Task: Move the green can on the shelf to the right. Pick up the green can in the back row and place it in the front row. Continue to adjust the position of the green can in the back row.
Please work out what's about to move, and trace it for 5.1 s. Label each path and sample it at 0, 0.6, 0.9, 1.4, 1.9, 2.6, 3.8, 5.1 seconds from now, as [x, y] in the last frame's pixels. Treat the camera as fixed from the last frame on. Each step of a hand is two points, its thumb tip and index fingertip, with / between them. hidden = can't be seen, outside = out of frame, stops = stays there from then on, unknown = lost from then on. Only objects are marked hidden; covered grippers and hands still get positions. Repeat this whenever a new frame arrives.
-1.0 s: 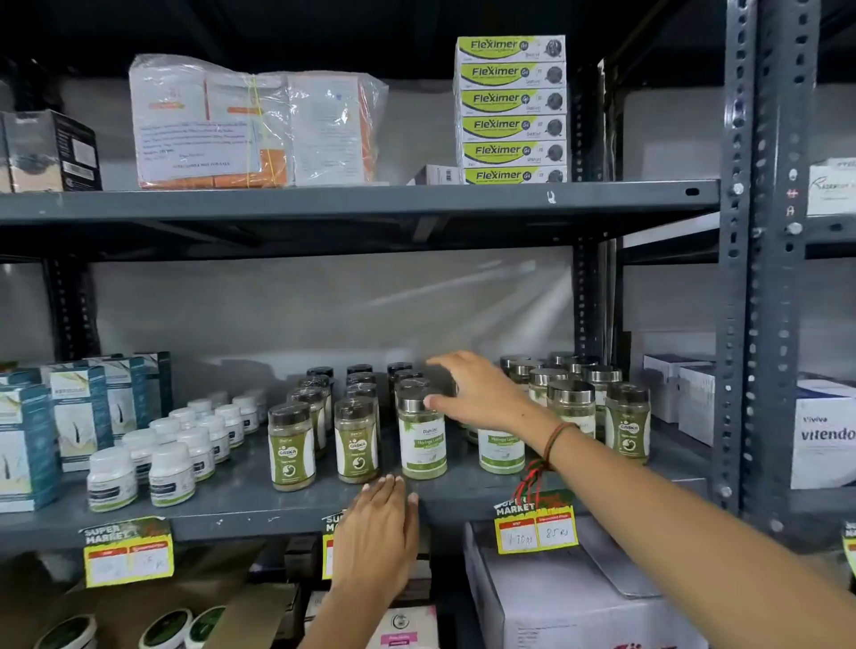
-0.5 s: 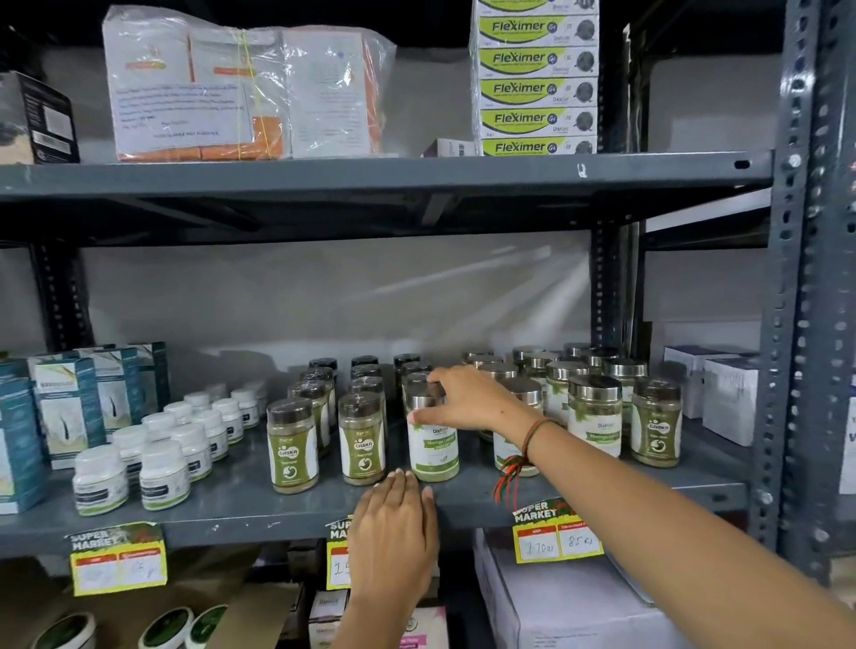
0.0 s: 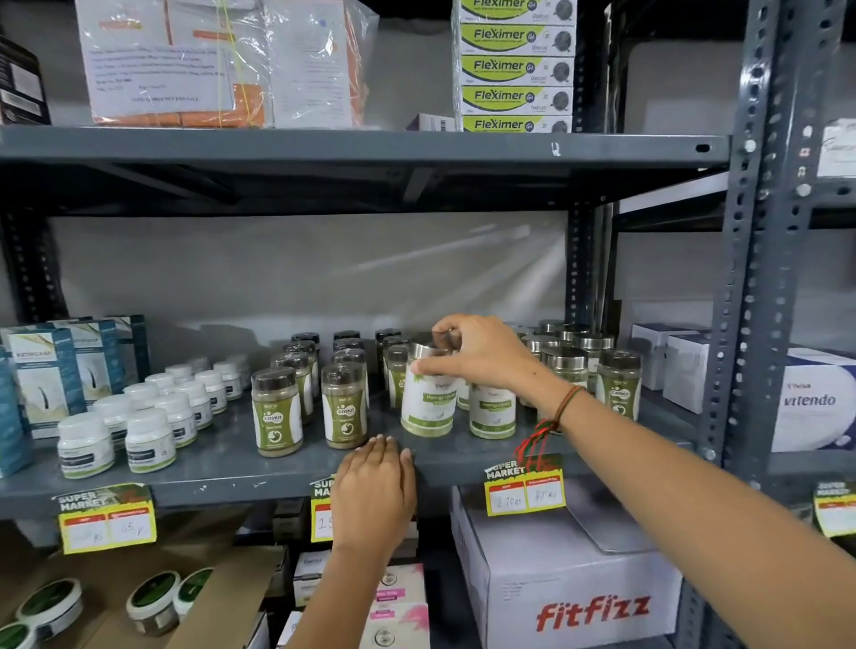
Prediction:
silver-lidded jar with white and green label: [429, 392] [649, 398] [664, 396] stops
dark-lidded jar with olive green label: [618, 388] [618, 388] [618, 388] [618, 388] [618, 388] [603, 331] [406, 398] [408, 399]
left hand: [404, 455]/[393, 448] [404, 460]/[391, 459] [406, 462]/[391, 464] [406, 463]/[389, 466] [407, 463]/[390, 463] [407, 462]/[391, 461] [405, 457]/[393, 450] [405, 464]/[390, 459]
right hand: [409, 364]/[437, 348] [616, 367]/[663, 362] [629, 368]/[678, 365] [627, 371]/[679, 369] [605, 354]/[609, 328] [590, 339]/[589, 295] [392, 394]/[395, 354] [623, 367]/[657, 353]

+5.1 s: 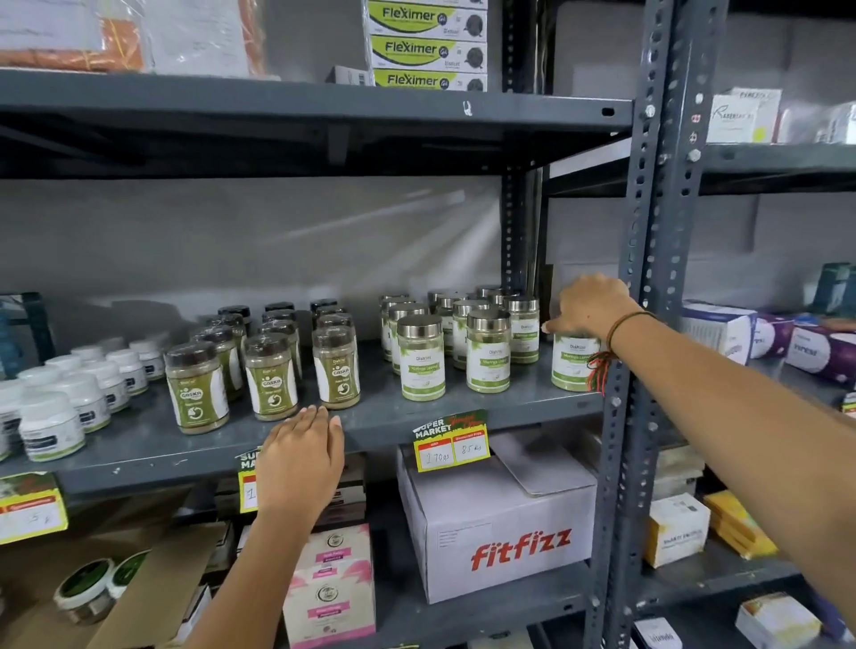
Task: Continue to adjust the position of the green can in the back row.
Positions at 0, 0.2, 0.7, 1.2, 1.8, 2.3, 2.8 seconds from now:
silver-lidded jar with white and green label: [575, 355] [562, 350] [550, 347] stops
right hand: [541, 326]/[573, 312] [541, 328]/[563, 312] [531, 331]/[538, 306] [485, 307]/[498, 287] [472, 340]/[477, 308] [330, 348]/[331, 305] [318, 364]/[328, 324]

